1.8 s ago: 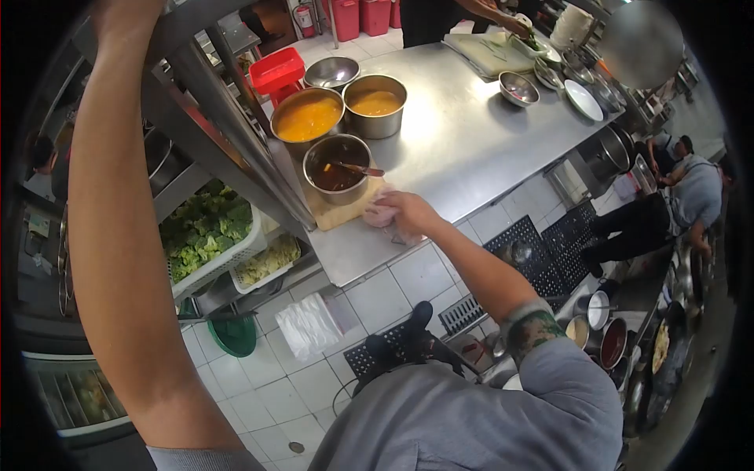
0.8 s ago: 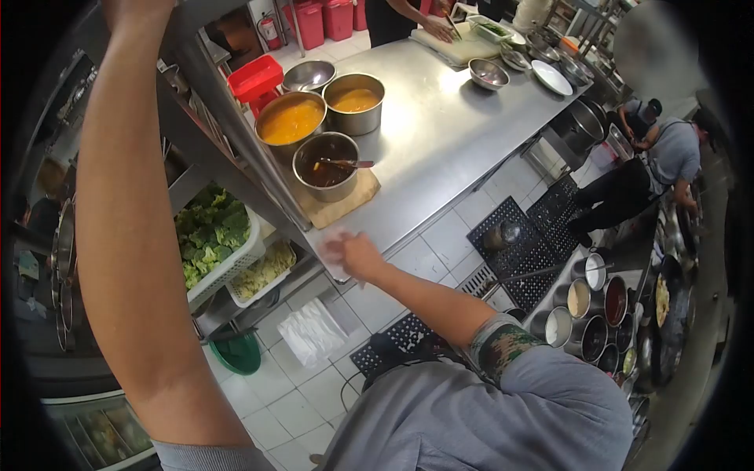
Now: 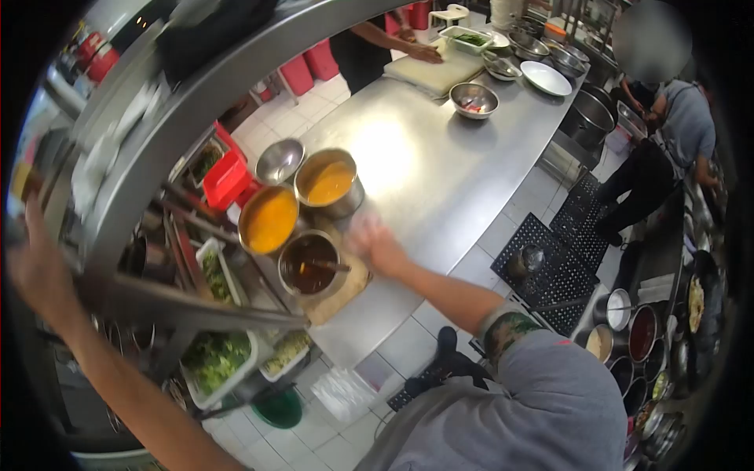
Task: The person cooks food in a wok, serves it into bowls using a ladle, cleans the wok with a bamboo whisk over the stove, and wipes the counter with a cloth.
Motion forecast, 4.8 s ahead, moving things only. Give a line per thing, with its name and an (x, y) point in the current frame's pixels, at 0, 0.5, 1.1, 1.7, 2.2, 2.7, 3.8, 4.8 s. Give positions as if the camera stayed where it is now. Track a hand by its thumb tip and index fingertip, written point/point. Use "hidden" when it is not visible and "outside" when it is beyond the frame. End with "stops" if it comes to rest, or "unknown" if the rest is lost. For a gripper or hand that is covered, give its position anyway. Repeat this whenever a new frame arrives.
pink cloth: (362, 232) (503, 184) (402, 224) (418, 112) stops
left hand: (34, 221)/(29, 193) (28, 252)/(22, 229) unknown
right hand: (374, 245)/(357, 233) (504, 182)/(501, 160) (423, 241)/(382, 218) outside unknown

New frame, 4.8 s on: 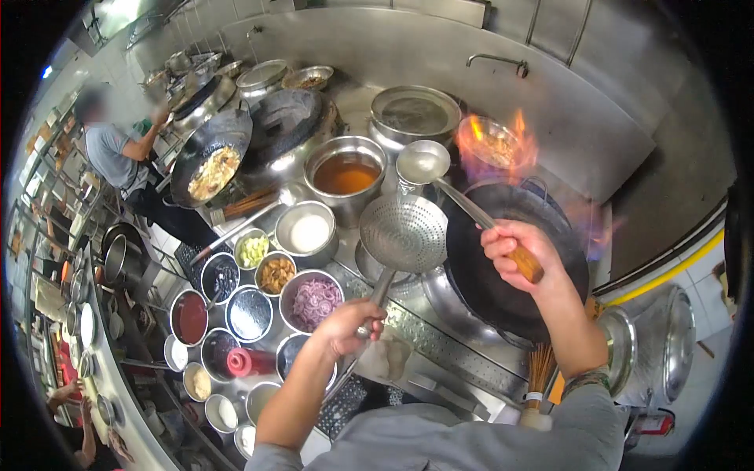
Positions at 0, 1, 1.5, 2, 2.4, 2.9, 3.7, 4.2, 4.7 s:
metal ladle with wooden handle: (464, 203) (427, 129) (502, 211) (458, 153) (436, 128) (448, 129) (575, 321) (621, 381) (619, 383)
perforated metal strainer: (403, 234) (381, 255) (384, 252) stops
bamboo whisk: (537, 386) (537, 386) (537, 386) (537, 386) (537, 386) (537, 386) (537, 386) (537, 386) (558, 387)
left hand: (380, 310)/(380, 310) (363, 330)/(363, 329) (355, 341)/(343, 328) unknown
right hand: (501, 226)/(495, 227) (459, 124)/(462, 127) (572, 301)/(576, 270) unknown

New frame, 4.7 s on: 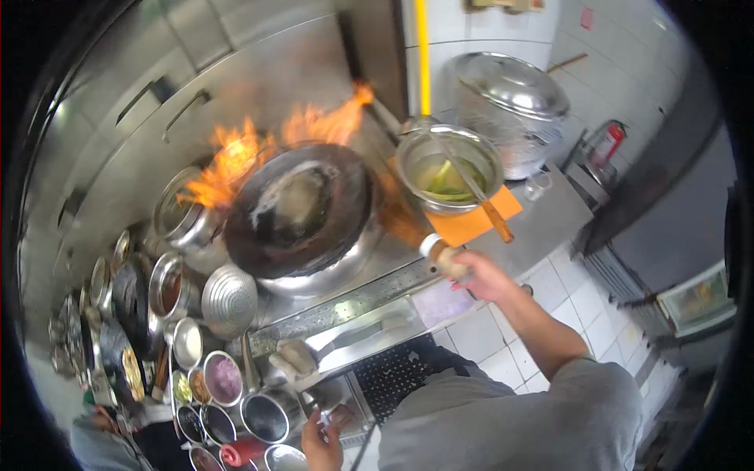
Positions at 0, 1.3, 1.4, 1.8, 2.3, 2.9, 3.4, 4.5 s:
bamboo whisk: (424, 239) (293, 203) (298, 189) (281, 186) (296, 184) (297, 176) (266, 205) (291, 236)
left hand: (333, 426)/(318, 414) outside outside outside outside outside outside outside
right hand: (451, 264)/(444, 257) (297, 194)/(299, 189) (299, 189)/(301, 183) (292, 188)/(294, 183) (311, 180)/(312, 175) (308, 177)/(305, 176) (285, 202)/(283, 198) (304, 236)/(290, 225)

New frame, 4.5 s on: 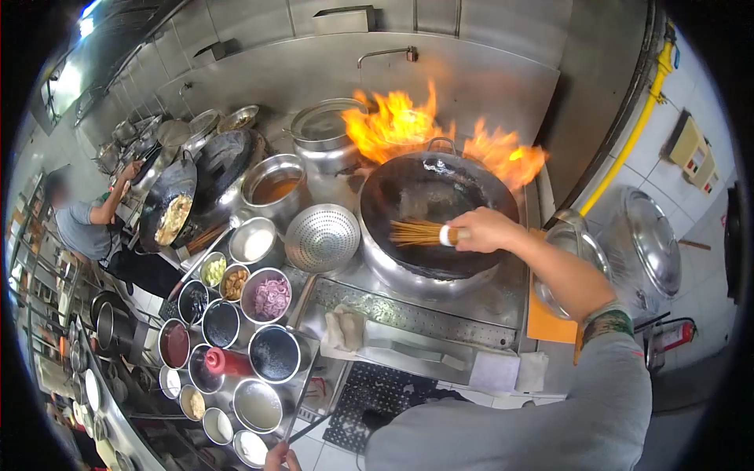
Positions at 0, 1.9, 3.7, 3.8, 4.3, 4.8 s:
bamboo whisk: (434, 234) hidden hidden (443, 181) (468, 199) (435, 192)

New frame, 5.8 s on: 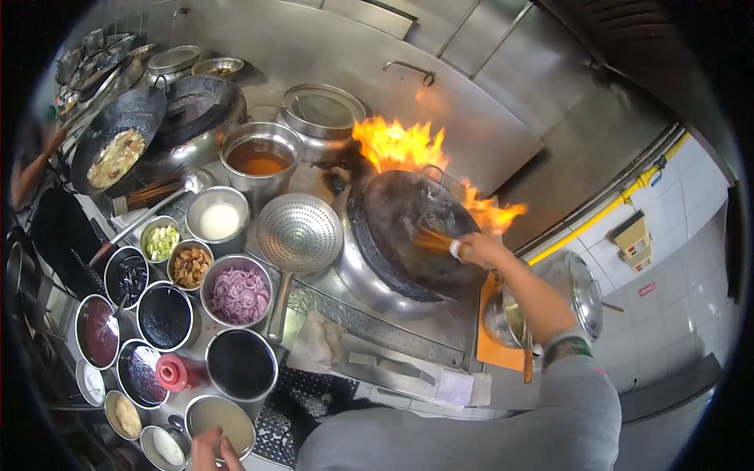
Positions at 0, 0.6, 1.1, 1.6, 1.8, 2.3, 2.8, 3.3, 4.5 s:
bamboo whisk: (447, 245) (445, 222) (444, 221) (435, 226) (466, 256) (466, 267) (547, 232) (515, 329) hidden
large black wok: (422, 234) (422, 234) (422, 234) (422, 234) (422, 234) (425, 234) (425, 230) (419, 145) hidden
left hand: (221, 440)/(216, 430) (241, 432)/(236, 426) (257, 432)/(252, 426) (303, 405)/(303, 400) (303, 417)/(299, 413) (473, 309)/(472, 297) (462, 301)/(449, 298) (474, 125)/(457, 132) unknown
right hand: (466, 251)/(463, 245) (463, 239)/(460, 233) (460, 235)/(459, 232) (460, 253)/(455, 243) (481, 265)/(475, 254) (493, 274)/(478, 257) (562, 263)/(562, 246) (534, 364)/(523, 347) unknown

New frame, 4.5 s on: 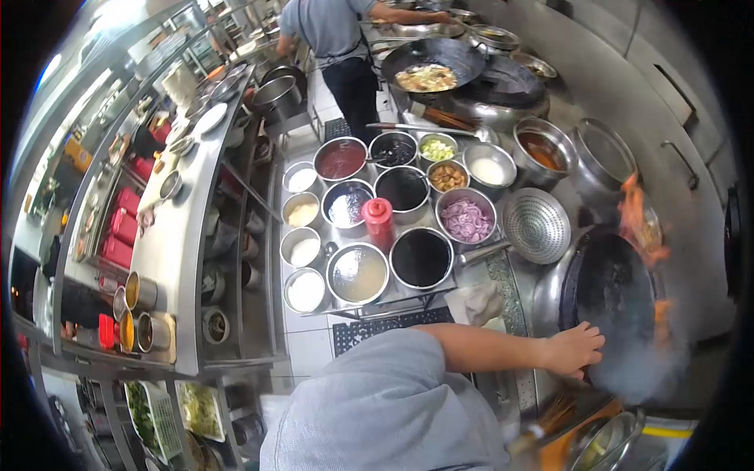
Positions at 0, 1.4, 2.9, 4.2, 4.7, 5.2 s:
metal ladle with wooden handle: hidden (616, 449) (606, 461) stops

